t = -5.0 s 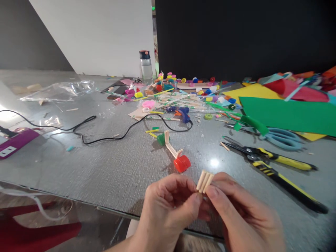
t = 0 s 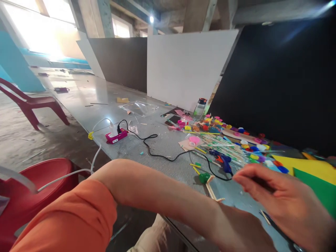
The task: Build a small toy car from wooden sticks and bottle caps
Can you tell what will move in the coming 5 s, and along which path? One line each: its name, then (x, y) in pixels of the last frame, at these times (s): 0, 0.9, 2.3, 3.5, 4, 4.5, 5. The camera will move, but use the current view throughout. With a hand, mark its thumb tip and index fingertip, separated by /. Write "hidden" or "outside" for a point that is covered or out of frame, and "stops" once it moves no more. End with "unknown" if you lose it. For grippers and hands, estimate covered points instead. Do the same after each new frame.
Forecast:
pale pink card with bright pink piece: (190, 143) (190, 143) (190, 143) hidden (197, 132) stops
pile of paper-wrapped chopsticks: (223, 146) (223, 146) (221, 135) (227, 138) stops
left hand: (269, 251)/outside (201, 142)/(203, 138) unknown
right hand: (236, 176)/(237, 185) (227, 150)/(226, 146) (225, 147)/(226, 144) (228, 157)/(230, 157) (243, 176)/(241, 177) (253, 209)/(251, 213) (224, 208)/(229, 212)

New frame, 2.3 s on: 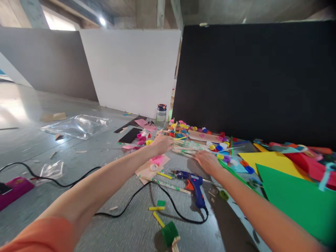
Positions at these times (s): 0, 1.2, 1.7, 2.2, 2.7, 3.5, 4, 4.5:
wooden toy car frame with red and green caps: (174, 244) (174, 244) (174, 244) (174, 244) outside outside stops
pale pink card with bright pink piece: (153, 167) hidden (161, 150) stops
pile of paper-wrapped chopsticks: (188, 147) (194, 152) stops
right hand: (195, 161)/(195, 157) (199, 178)/(201, 178) (220, 221)/(218, 218) outside outside outside outside outside

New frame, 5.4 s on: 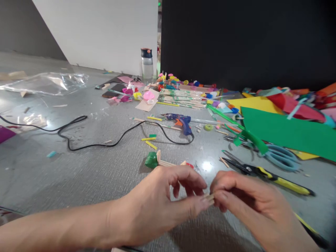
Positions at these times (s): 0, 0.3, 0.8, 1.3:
bundle of short wooden sticks: (209, 200) (196, 200) (190, 191) (163, 134)
left hand: (211, 201)/(207, 201) (203, 206)/(204, 196) (191, 193)/(194, 196) (163, 139)/(164, 143)
right hand: (212, 189)/(218, 210) (211, 190)/(218, 210) (215, 178)/(211, 184) (179, 123)/(182, 125)

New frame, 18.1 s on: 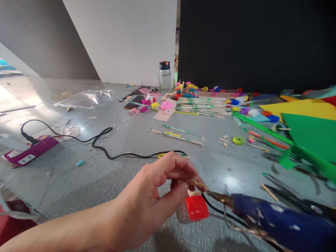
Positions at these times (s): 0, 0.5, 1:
bundle of short wooden sticks: (194, 183) (185, 171) (169, 166)
left hand: (188, 182)/(198, 181) (181, 174)/(188, 172) (168, 170)/(172, 169)

